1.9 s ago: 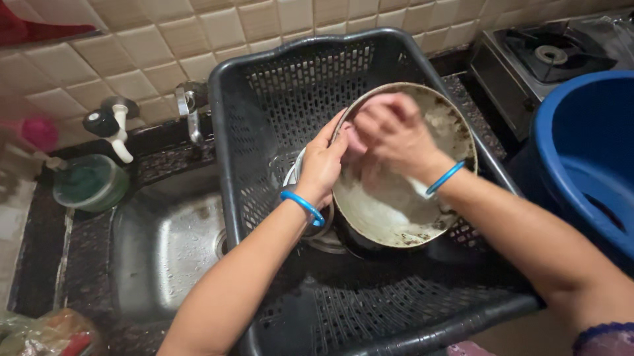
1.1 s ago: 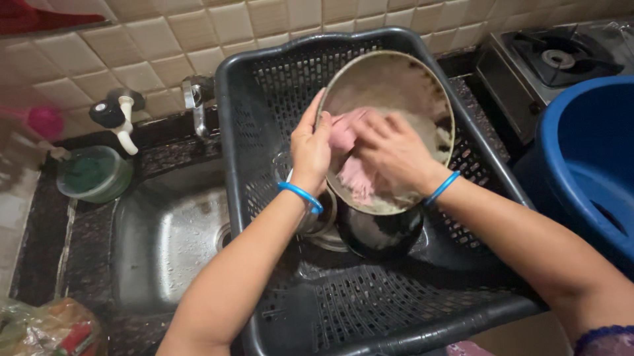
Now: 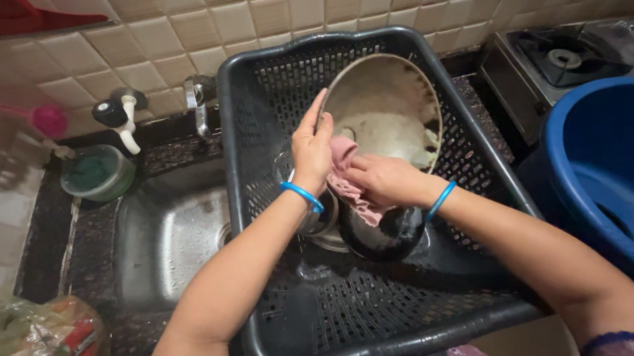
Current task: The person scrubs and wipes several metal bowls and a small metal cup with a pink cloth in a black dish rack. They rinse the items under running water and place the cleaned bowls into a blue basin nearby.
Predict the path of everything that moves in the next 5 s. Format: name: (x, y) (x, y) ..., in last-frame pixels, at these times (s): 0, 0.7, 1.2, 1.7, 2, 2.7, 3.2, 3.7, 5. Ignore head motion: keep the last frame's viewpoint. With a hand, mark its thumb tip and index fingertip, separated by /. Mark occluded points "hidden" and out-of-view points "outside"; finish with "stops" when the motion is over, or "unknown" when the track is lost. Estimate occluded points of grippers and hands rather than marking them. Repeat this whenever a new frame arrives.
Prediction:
large aluminium bowl: (380, 131) (395, 145) (388, 129) (395, 134) (377, 119) (402, 148) (380, 130) (373, 136) (338, 85)
pink cloth: (349, 180) (351, 188) (401, 104) (355, 171) (378, 135) (380, 115) (384, 154) (351, 196) (390, 112)
left hand: (328, 114)/(324, 91) (336, 120)/(337, 101) (333, 110)/(329, 86) (337, 118)/(334, 95) (317, 109)/(312, 86) (340, 116)/(340, 95) (322, 108)/(321, 86) (315, 111)/(314, 92) (271, 101)/(253, 81)
right hand: (363, 195)/(345, 176) (353, 187)/(344, 176) (420, 109)/(424, 102) (368, 170)/(356, 151) (392, 149)/(401, 135) (390, 140)/(389, 116) (401, 159)/(405, 152) (358, 215)/(325, 190) (410, 100)/(400, 108)

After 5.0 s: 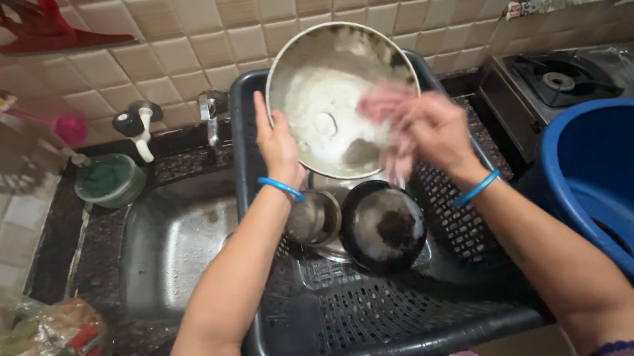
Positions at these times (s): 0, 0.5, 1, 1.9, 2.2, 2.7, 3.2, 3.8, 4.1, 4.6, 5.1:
large aluminium bowl: (343, 101) (406, 142) (354, 89) (358, 101) (420, 89) outside (632, 241) (621, 243) (609, 233) stops
pink cloth: (392, 127) (506, 100) (445, 140) (437, 120) (521, 122) outside outside outside outside (468, 178) (404, 191)
left hand: (280, 114)/(263, 96) (334, 147)/(331, 115) (292, 121)/(275, 100) (288, 108)/(291, 92) (346, 87)/(353, 67) (590, 149)/(578, 124) (616, 201)/(626, 173) (628, 199)/outside (613, 167)/(623, 118) (413, 141)/(417, 123) (354, 192)/(346, 177)
right hand: (410, 116)/(401, 123) (477, 94)/(434, 81) (440, 117)/(398, 112) (435, 86)/(441, 63) (523, 85)/(535, 40) outside outside outside outside (439, 139)/(425, 126) (381, 165)/(377, 163)

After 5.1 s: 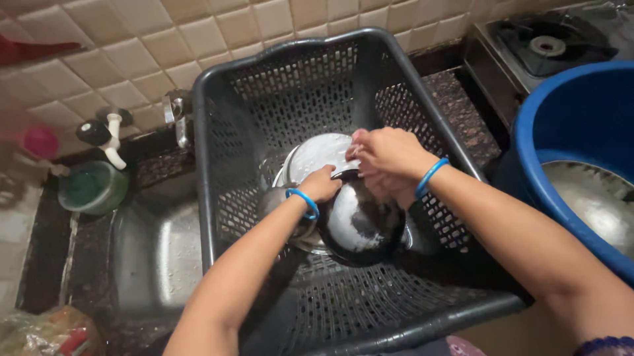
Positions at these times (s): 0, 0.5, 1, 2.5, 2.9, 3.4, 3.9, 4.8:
pink cloth: (384, 178) (384, 165) (386, 128) (403, 108) (342, 132) (408, 87) (320, 131) (315, 141)
small black-bottomed wok with handle: (362, 218) (378, 225) (350, 171) (367, 148) (338, 166) (344, 111) (315, 103) (321, 101)
left hand: (340, 181)/(332, 166) (352, 181)/(344, 191) (319, 123)/(333, 136) (344, 143)/(339, 150) (326, 125)/(333, 136) (247, 109)/(282, 121) (238, 122)/(271, 109) (247, 119)/(277, 109)
right hand: (358, 153)/(356, 152) (364, 135)/(358, 139) (395, 88)/(392, 97) (384, 69)/(380, 65) (324, 134)/(322, 112) (419, 43)/(401, 50) (323, 166)/(297, 149) (315, 171)/(291, 153)

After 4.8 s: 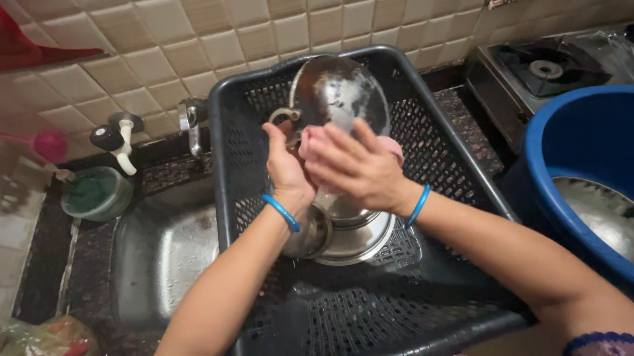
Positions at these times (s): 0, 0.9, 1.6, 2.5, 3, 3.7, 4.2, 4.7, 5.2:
pink cloth: (332, 150) (403, 131) (326, 168) (335, 171) (367, 147) (350, 199) (360, 130) (354, 179) (354, 128)
small black-bottomed wok with handle: (340, 111) (346, 138) (343, 145) (377, 159) (361, 172) (352, 159) (376, 178) (350, 146) (364, 161)
left hand: (263, 126)/(293, 119) (292, 121)/(296, 121) (285, 113)/(298, 107) (313, 120)/(330, 114) (330, 123)/(340, 121) (308, 116)/(320, 112) (325, 121)/(348, 124) (307, 112)/(312, 104) (320, 117)/(333, 113)
right hand: (331, 179)/(308, 161) (411, 119)/(396, 131) (350, 201)/(342, 184) (343, 182)/(330, 149) (369, 168)/(372, 164) (366, 207)/(344, 192) (358, 159)/(352, 150) (361, 186)/(362, 176) (365, 148)/(355, 127)

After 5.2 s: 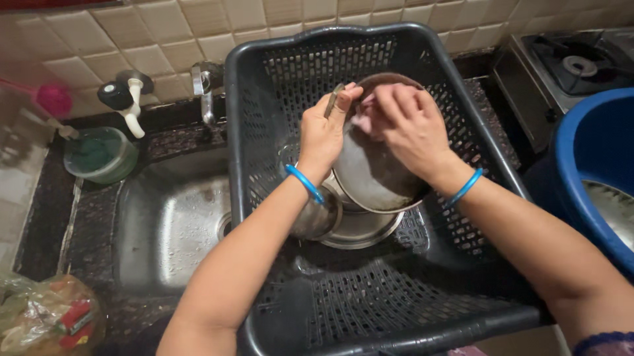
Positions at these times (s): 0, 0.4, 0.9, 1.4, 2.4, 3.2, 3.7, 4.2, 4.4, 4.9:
pink cloth: (376, 109) (351, 174) (352, 181) (384, 100) (370, 124) (366, 147) (407, 157) (378, 108) (396, 95) (352, 181)
small black-bottomed wok with handle: (384, 144) (375, 133) (369, 136) (384, 148) (391, 145) (380, 151) (377, 139) (389, 158) (386, 148) (376, 136)
left hand: (344, 93)/(357, 90) (336, 91)/(340, 85) (331, 89)/(338, 85) (341, 92)/(356, 94) (341, 91)/(359, 93) (347, 96)/(358, 99) (337, 90)/(350, 91) (342, 98)/(356, 103) (341, 94)/(352, 96) (325, 90)/(335, 88)
right hand: (385, 131)/(377, 107) (355, 186)/(337, 169) (364, 186)/(342, 159) (395, 108)/(378, 81) (383, 133)/(380, 99) (376, 151)/(377, 128) (394, 172)/(387, 162) (376, 161)/(374, 149) (384, 123)/(385, 105) (368, 190)/(336, 181)

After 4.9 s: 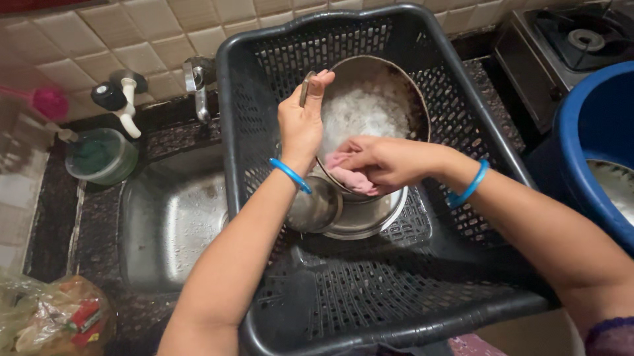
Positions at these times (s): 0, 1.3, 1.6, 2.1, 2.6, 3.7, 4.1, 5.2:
pink cloth: (349, 172) (368, 176) (410, 92) (474, 25) hidden (409, 100) (425, 47) (368, 159)
small black-bottomed wok with handle: (372, 125) (359, 117) (347, 91) (387, 114) (401, 90) (348, 56) (363, 100) (365, 118)
left hand: (317, 79)/(329, 76) (306, 71)/(318, 72) (262, 65)/(291, 66) (299, 72)/(328, 81) (293, 77)/(326, 75) (265, 75)/(283, 71) (298, 74)/(314, 72) (332, 84)/(335, 74)
right hand: (366, 181)/(333, 172) (367, 189)/(359, 166) (394, 115)/(401, 65) (489, 14)/(455, 33) (417, 72)/(374, 77) (437, 56)/(385, 60) (407, 81)/(406, 65) (380, 167)/(379, 156)

